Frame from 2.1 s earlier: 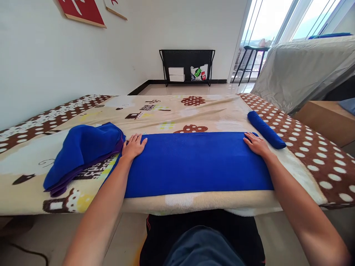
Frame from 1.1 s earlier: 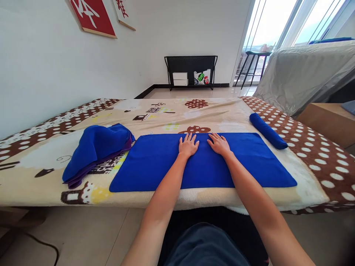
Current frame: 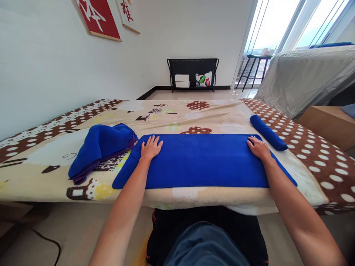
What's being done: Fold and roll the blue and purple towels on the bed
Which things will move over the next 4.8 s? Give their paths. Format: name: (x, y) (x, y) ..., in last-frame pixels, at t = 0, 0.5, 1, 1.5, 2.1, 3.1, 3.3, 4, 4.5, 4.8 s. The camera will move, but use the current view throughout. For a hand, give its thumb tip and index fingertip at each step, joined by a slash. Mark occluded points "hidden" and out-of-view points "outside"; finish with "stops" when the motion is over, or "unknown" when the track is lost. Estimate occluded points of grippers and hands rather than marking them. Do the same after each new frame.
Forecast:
left hand: (161, 141)/(158, 137) (144, 167)/(144, 157) (122, 195)/(118, 180) (131, 185)/(121, 170) (201, 170)/(202, 157) unknown
right hand: (248, 141)/(247, 138) (262, 164)/(260, 155) (287, 192)/(285, 177) (278, 181)/(274, 169) (207, 169)/(202, 159) (212, 171)/(207, 159) unknown

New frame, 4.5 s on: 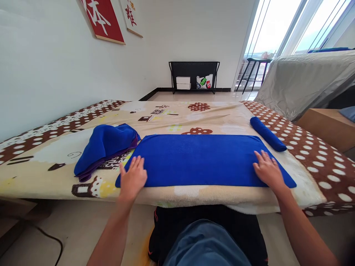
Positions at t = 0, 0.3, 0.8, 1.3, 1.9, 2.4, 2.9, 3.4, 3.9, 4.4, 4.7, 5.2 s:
blue towel: (204, 158) (204, 158) (204, 158) (204, 158) (204, 158) (204, 158) (204, 158) (202, 156) (201, 157) (202, 151) (203, 147) (221, 129)
left hand: (143, 169)/(145, 158) (200, 150)/(205, 141) (155, 139)/(150, 135) (150, 154)/(147, 147) (143, 181)/(143, 169) (201, 148)/(203, 142) (206, 139)/(203, 136) (201, 135)/(202, 134) (201, 134)/(202, 132) (195, 122)/(196, 121) (184, 108)/(184, 107) (164, 77)/(156, 75)
right hand: (255, 162)/(255, 153) (198, 150)/(195, 144) (247, 139)/(251, 135) (255, 155)/(255, 148) (283, 186)/(280, 178) (205, 176)/(202, 172) (209, 185)/(202, 178) (211, 176)/(205, 168) (209, 181)/(204, 177) (211, 182)/(206, 178) (233, 170)/(230, 166) (301, 93)/(308, 81)

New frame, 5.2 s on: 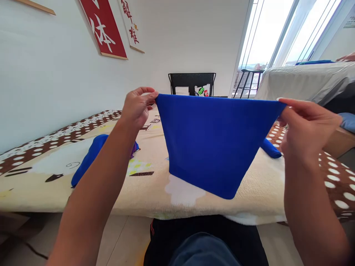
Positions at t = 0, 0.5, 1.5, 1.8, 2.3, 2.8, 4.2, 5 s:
blue towel: (211, 140) (194, 137) (189, 130) (190, 131) (192, 132) (193, 127) (199, 111) (198, 162)
left hand: (160, 94)/(153, 92) (140, 89)/(134, 84) (138, 98)/(134, 90) (145, 99)/(141, 94) (146, 102)/(142, 97) (140, 99)/(131, 88) (154, 102)/(153, 101) (162, 190)/(164, 193)
right hand: (280, 108)/(283, 98) (254, 95)/(256, 89) (237, 94)/(238, 85) (240, 91)/(239, 84) (240, 90)/(234, 93) (245, 86)/(242, 90) (255, 101)/(248, 102) (240, 184)/(237, 187)

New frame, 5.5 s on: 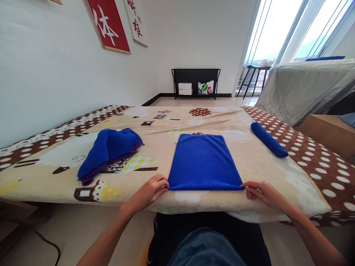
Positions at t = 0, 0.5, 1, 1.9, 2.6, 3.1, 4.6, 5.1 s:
left hand: (166, 188)/(169, 191) (167, 188)/(169, 191) (167, 188)/(169, 191) (171, 184)/(165, 190) (169, 186)/(164, 191) (168, 190)/(165, 194) (196, 154)/(200, 147) (190, 139)/(185, 135)
right hand: (246, 189)/(240, 189) (252, 193)/(236, 185) (250, 194)/(235, 187) (247, 186)/(249, 192) (244, 188)/(249, 194) (247, 193)/(250, 197) (201, 156)/(199, 149) (215, 139)/(219, 135)

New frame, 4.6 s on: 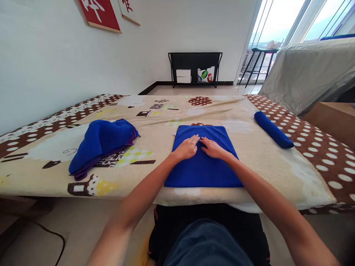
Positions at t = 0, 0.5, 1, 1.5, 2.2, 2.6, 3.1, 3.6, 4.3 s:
left hand: (196, 147)/(200, 139) (189, 130)/(184, 126) (196, 129)/(191, 125) (188, 130)/(181, 126) (203, 152)/(203, 144) (206, 177)/(208, 163) (184, 191)/(192, 178) (166, 189)/(174, 182) (167, 180)/(167, 180)
right hand: (201, 148)/(199, 141) (216, 131)/(220, 126) (206, 130)/(208, 126) (215, 130)/(221, 126) (205, 151)/(202, 143) (210, 175)/(203, 162) (229, 191)/(223, 181) (247, 192)/(242, 183) (244, 178)/(246, 176)

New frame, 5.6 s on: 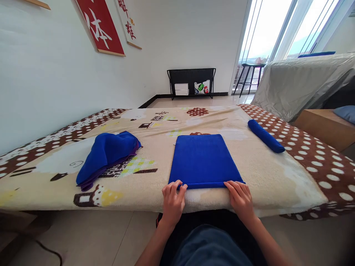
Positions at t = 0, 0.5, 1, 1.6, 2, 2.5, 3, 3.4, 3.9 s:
left hand: (180, 190)/(187, 186) (201, 203)/(208, 188) (177, 198)/(184, 187) (168, 190)/(171, 185) (167, 187)/(170, 185) (164, 197)/(166, 196) (186, 193)/(193, 186) (186, 199)/(193, 191) (175, 195)/(181, 190)
right hand: (231, 190)/(224, 184) (211, 199)/(208, 185) (230, 195)/(227, 183) (242, 187)/(238, 181) (242, 183)/(240, 181) (248, 191)/(244, 192) (226, 192)/(220, 189) (226, 200)/(217, 197) (238, 191)/(234, 188)

